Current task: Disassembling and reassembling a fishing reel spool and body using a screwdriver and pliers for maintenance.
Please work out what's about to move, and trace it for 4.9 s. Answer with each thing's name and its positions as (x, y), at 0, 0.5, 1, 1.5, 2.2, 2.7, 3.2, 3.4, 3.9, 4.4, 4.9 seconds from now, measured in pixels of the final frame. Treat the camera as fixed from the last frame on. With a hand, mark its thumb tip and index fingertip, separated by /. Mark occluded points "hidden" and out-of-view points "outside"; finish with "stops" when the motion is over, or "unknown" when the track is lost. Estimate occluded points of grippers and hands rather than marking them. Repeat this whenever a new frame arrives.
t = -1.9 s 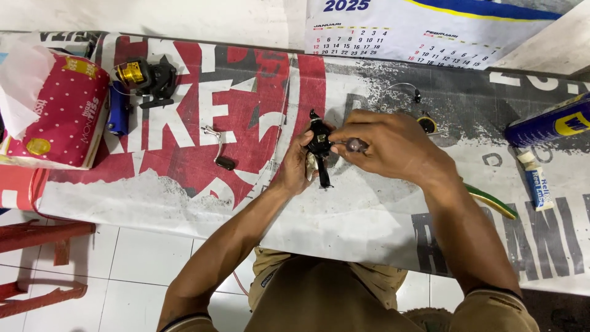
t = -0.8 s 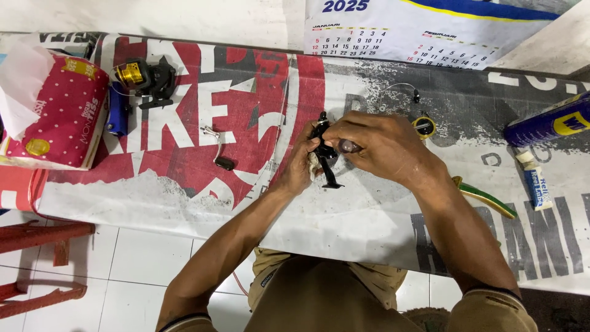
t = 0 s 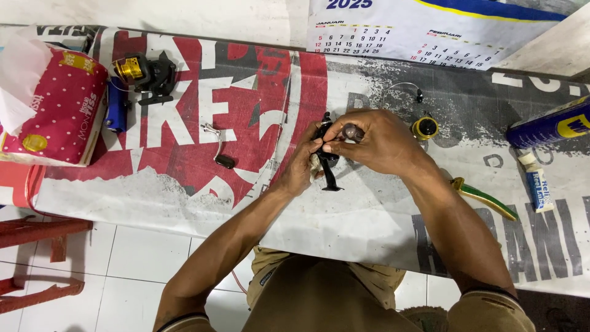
clear-handled screwdriver with red collar: (348, 134) (349, 136) (393, 119) (398, 164) (383, 159) (383, 159) (383, 159) (382, 160) (381, 158) (381, 148) (377, 134)
left hand: (321, 140)/(332, 128) (320, 139)/(330, 124) (336, 156)/(334, 125) (340, 154)/(337, 135) (346, 146)/(343, 131) (342, 146)/(340, 132) (342, 147)/(339, 131) (342, 147)/(340, 131) (341, 148)/(340, 131) (342, 146)/(340, 131) (339, 142)/(338, 131)
right hand: (326, 148)/(326, 140) (331, 151)/(326, 139) (375, 124)/(368, 109) (495, 184)/(438, 172) (471, 186)/(417, 170) (473, 186)/(417, 170) (472, 184)/(418, 168) (474, 185)/(418, 169) (466, 178)/(415, 164) (462, 157)/(415, 139) (411, 123)/(422, 84)

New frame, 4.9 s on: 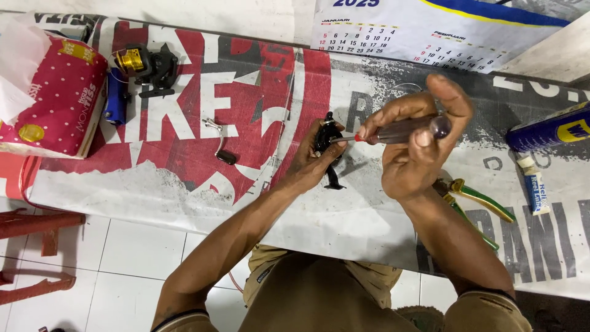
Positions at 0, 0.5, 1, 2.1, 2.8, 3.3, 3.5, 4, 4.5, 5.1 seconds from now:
clear-handled screwdriver with red collar: (385, 135) (375, 128) (372, 139) (389, 161) (390, 163) (393, 163) (391, 165) (392, 164) stops
left hand: (343, 142)/(342, 130) (341, 138)/(340, 128) (352, 148)/(339, 130) (351, 147)/(340, 125) (346, 148)/(338, 127) (347, 152)/(340, 129) (350, 149)/(340, 128) (350, 151)/(343, 129) stops
right hand: (420, 125)/(433, 86) (391, 129)/(429, 86) (386, 148)/(426, 115) (459, 165)/(408, 166) (407, 182)/(406, 158) (398, 174)/(406, 162) (399, 184)/(398, 157) (397, 175)/(403, 179) (402, 177)/(400, 161) (410, 174)/(400, 147)

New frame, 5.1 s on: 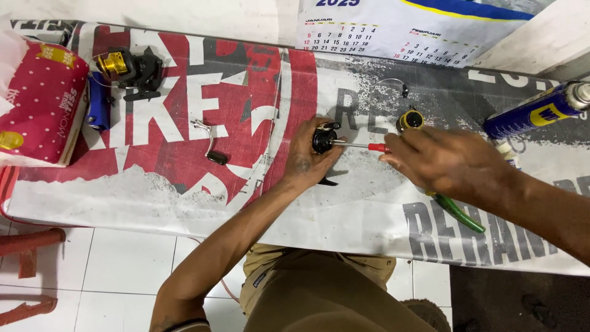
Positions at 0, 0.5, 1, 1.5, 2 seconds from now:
right hand: (401, 159)/(390, 134) (409, 152)/(390, 140) (391, 161)/(397, 146) (388, 165)/(394, 146) (387, 155)/(377, 152)

